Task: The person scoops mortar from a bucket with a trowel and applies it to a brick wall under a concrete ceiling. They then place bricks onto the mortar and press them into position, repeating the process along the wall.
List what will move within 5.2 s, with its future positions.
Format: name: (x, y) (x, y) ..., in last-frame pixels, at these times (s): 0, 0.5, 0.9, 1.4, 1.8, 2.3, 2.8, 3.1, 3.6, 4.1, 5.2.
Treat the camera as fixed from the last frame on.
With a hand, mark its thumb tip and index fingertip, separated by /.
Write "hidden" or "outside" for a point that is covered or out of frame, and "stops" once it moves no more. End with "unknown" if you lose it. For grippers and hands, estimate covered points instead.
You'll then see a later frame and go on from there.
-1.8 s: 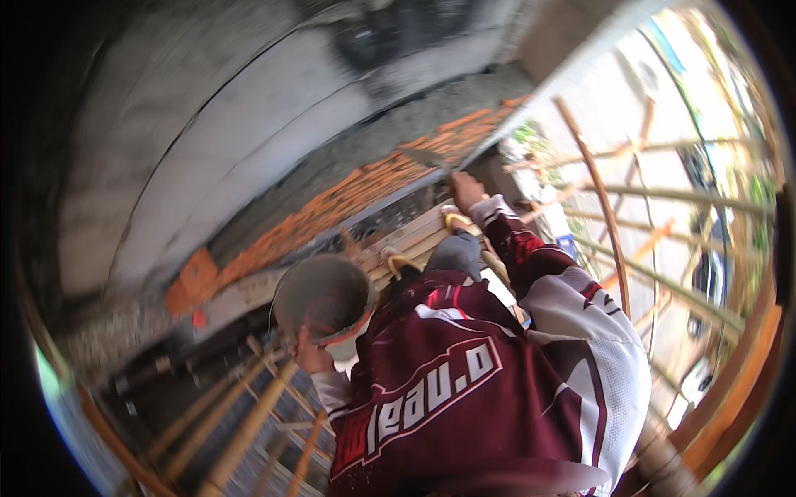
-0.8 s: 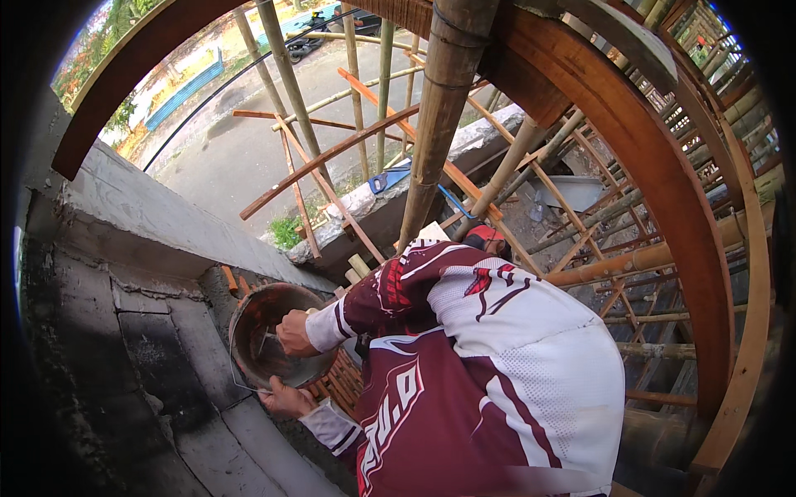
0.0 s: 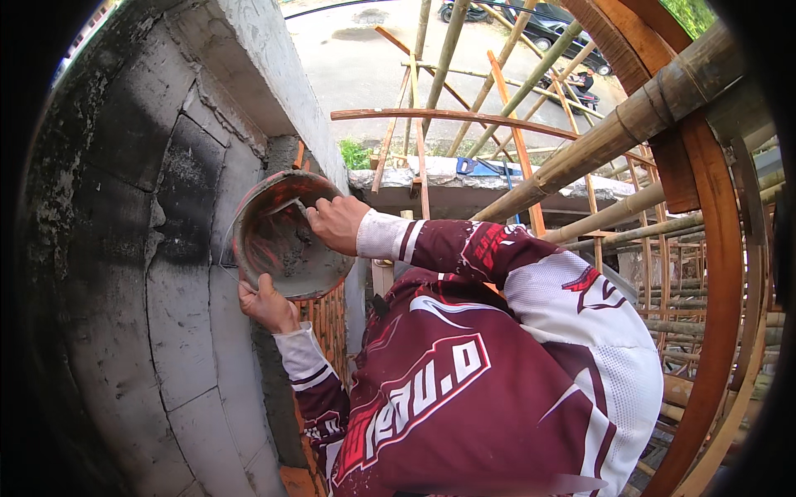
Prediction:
orange mortar bucket: (292, 236) (281, 223) (265, 227) (262, 216) (241, 222) (241, 220) (244, 226) (235, 236) (272, 309) (356, 403) (387, 409)
wooden-handled trowel: (296, 207) (293, 187) (303, 224) (270, 214) (272, 183) (278, 236) (289, 243) (278, 193) (315, 311) (253, 216) (272, 273)
left hand: (266, 277)/(252, 260) (260, 266)/(237, 246) (250, 261)/(232, 247) (237, 262)/(217, 244) (242, 259)/(238, 259) (235, 269)/(206, 251) (239, 270)/(239, 281) (234, 279)/(228, 275) (277, 345)/(267, 340) (374, 435)/(373, 440) (404, 430)/(412, 432)
right hand: (333, 241)/(332, 229) (326, 220)/(326, 209) (327, 226)/(328, 217) (302, 218)/(285, 206) (302, 208)/(293, 194) (299, 235)/(293, 234) (298, 238)/(309, 240) (302, 196)/(301, 191) (323, 293)/(330, 303) (283, 208)/(273, 205) (288, 272)/(291, 264)

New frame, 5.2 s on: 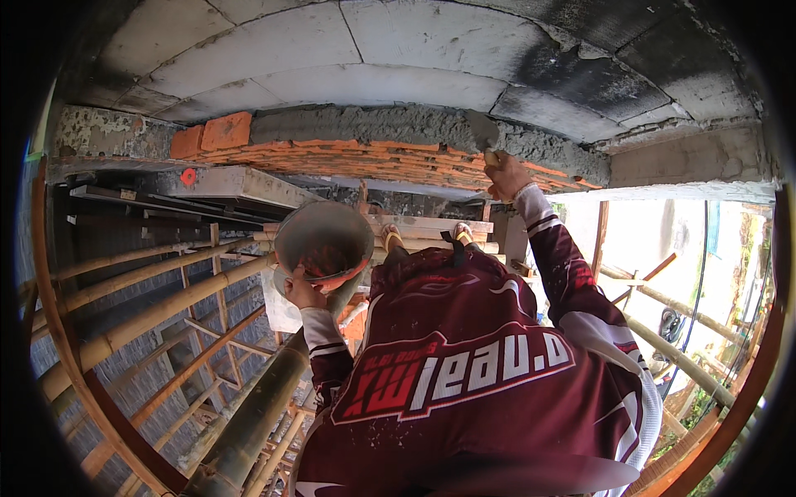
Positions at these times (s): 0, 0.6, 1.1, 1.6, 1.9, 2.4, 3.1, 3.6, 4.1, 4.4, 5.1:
orange mortar bucket: (323, 246) (320, 251) (324, 242) (336, 242) (368, 250) (394, 326) (355, 355) (281, 433) (299, 402) hidden hidden
wooden-handled trowel: (486, 144) (452, 142) (407, 149) (374, 195) (414, 200) (464, 171) hidden hidden hidden (431, 209) (421, 239)
left hand: (299, 264)/(296, 271) (293, 270)/(291, 277) (294, 264)/(292, 272) (322, 276)/(322, 280) (366, 294)/(369, 295) (403, 349)/(410, 343) (368, 349)/(368, 364) (286, 446)/(296, 435) (393, 302)/(395, 305) (417, 316)/(429, 322) (435, 295)/(440, 302)
right hand: (487, 165)/(491, 166) (439, 168)/(454, 161) (418, 174)/(423, 162) (417, 202)/(414, 195) (448, 185)/(447, 185) (475, 158)/(481, 162) (488, 182)/(489, 176) (480, 188)/(481, 182) (482, 195)/(480, 185) (461, 206)/(459, 189) (463, 225)/(467, 214)

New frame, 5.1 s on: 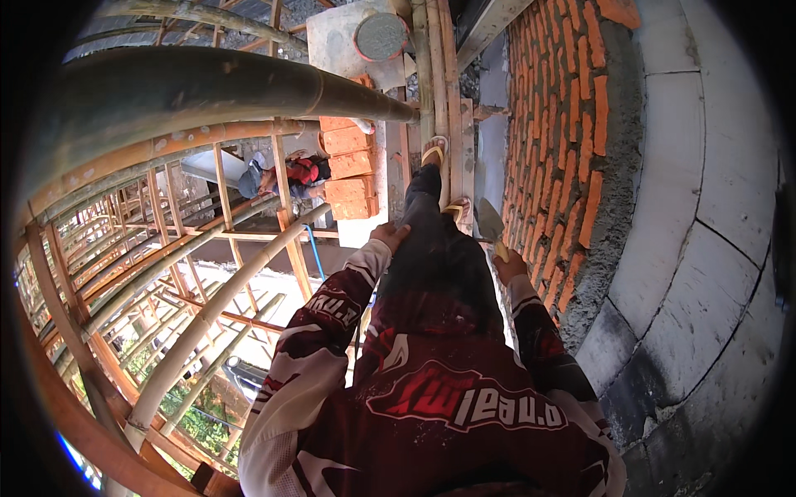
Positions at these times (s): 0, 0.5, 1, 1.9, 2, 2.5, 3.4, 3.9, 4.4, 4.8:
wooden-handled trowel: (494, 234) (472, 176) (436, 116) stops
red clay brick: (350, 190) (350, 190) (348, 191) (397, 196) (451, 188) (628, 114) (629, 59) (626, 59) (633, 72) (633, 72)
left hand: (410, 232)/(398, 234) (382, 230)/(369, 222) (354, 179)/(355, 192) (382, 214)/(399, 213) (437, 221)/(441, 206) (462, 221)/(449, 191) (385, 240)/(379, 232) (383, 239)/(375, 235) (389, 236)/(378, 235) (360, 196)/(354, 206)
right hand: (493, 256)/(502, 256) (471, 195)/(480, 196) (437, 139)/(443, 131) (421, 215)/(423, 213) (458, 205)/(455, 191) (618, 140)/(649, 117) (619, 70)/(642, 60) (619, 72)/(643, 63) (518, 145)/(544, 121) (445, 213)/(452, 201)

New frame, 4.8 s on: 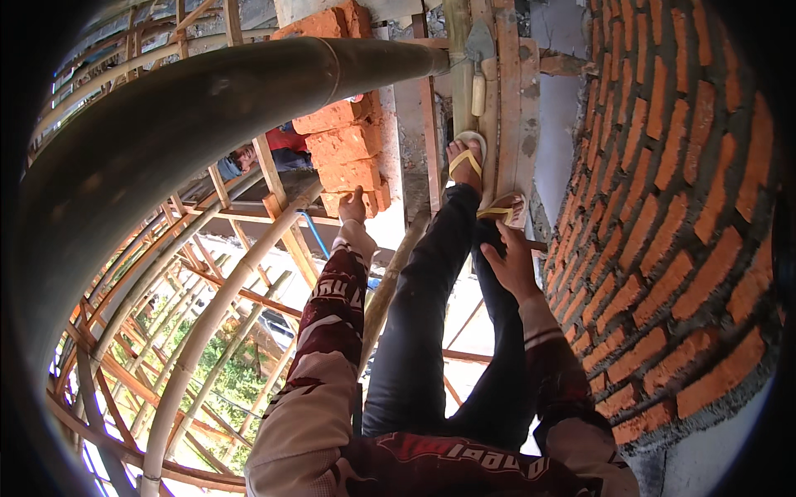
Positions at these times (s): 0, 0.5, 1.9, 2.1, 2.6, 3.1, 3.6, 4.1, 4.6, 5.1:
red clay brick: (350, 175) (335, 154) (564, 283) (568, 291) (554, 273) (613, 311) hidden hidden hidden hidden
red clay brick: (342, 145) (342, 145) (351, 125) (353, 120) (352, 137) (317, 184) (296, 263) (271, 309) (260, 293) outside
left hand: (360, 187)/(355, 197) (316, 148)/(319, 154) (324, 105)/(337, 101) (320, 100)/(331, 97) (321, 116)/(330, 121) (325, 160)/(329, 162) (298, 273)/(281, 260) (274, 318)/(253, 311) (262, 304)/(229, 288) outside
right hand: (485, 247)/(499, 223) (349, 151)/(371, 130) (558, 305)/(579, 274) (557, 308)/(578, 279) (546, 302)/(578, 270) (590, 380)/(643, 320) unknown

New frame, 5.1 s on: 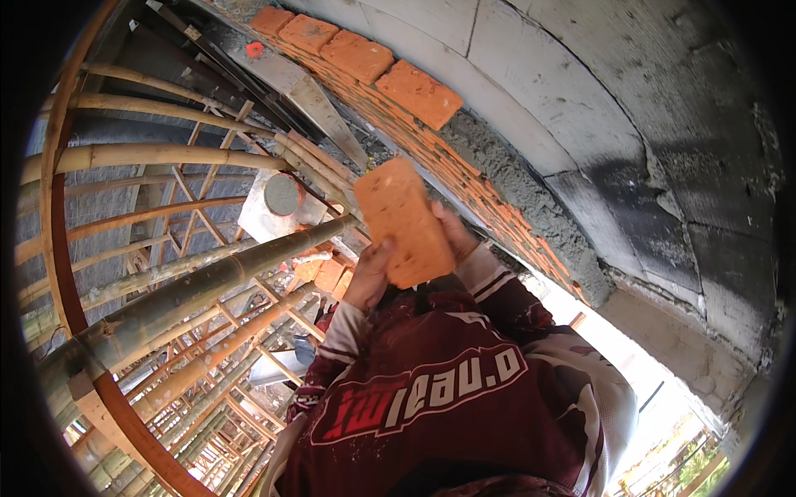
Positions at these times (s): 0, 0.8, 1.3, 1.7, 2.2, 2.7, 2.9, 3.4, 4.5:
red clay brick: (404, 222) (493, 148) stops
red clay brick: hidden hidden hidden hidden hidden hidden (371, 315) (371, 315) (409, 247)
left hand: (390, 240)/(403, 236) (343, 338)/(340, 339) (337, 324)/(336, 324) (336, 323)/(338, 323) (349, 318)/(346, 318) (375, 313)/(367, 310) (393, 307)/(385, 305) (387, 317)/(369, 314) (383, 249)/(374, 241)
right hand: (436, 204)/(402, 207) (482, 166)/(480, 132) (477, 160)/(472, 129) (470, 151)/(464, 132) (455, 157)/(462, 132) (493, 294)/(505, 296) (473, 273)/(476, 280) (475, 254)/(479, 252) (393, 239)/(389, 227)

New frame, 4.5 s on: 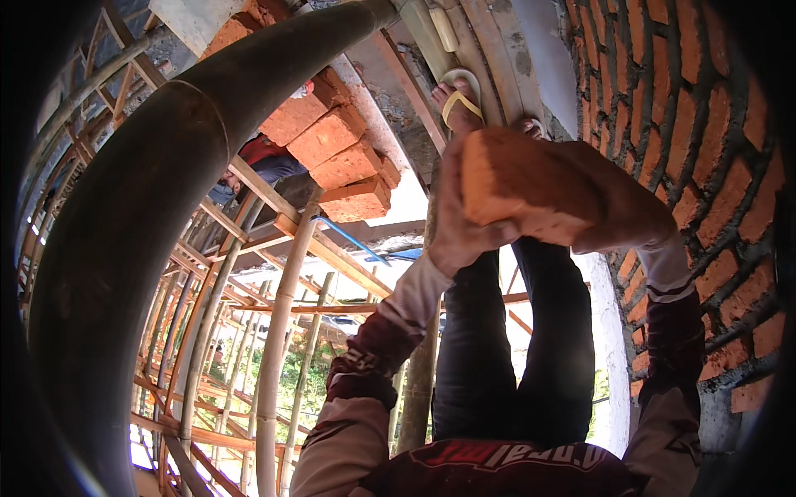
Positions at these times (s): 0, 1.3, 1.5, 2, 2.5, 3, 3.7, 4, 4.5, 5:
red clay brick: (529, 186) (645, 341) (653, 374) (702, 385) (709, 379) (710, 381) (704, 399) stops
red clay brick: (354, 199) (350, 268) (336, 325) (326, 389) (365, 447) outside (653, 472) (637, 460) (655, 390) (658, 381)
left hand: (516, 232)/(466, 134) (336, 255)/(309, 224) (329, 306)/(310, 258) (303, 375)/(296, 307) (295, 434)/(327, 364) outside/(392, 439) (619, 496)/(681, 466) (606, 478)/(664, 470) (577, 413)/(640, 339) (467, 308)/(454, 238)
right hand: (574, 251)/(543, 146) (624, 378)/(672, 339) (625, 416)/(676, 396) (671, 404)/(710, 395) (679, 388)/(718, 380) (682, 380)/(720, 377) (635, 486)/(641, 456) (624, 451)/(630, 436) (645, 395)/(645, 381) (650, 383)/(649, 372)

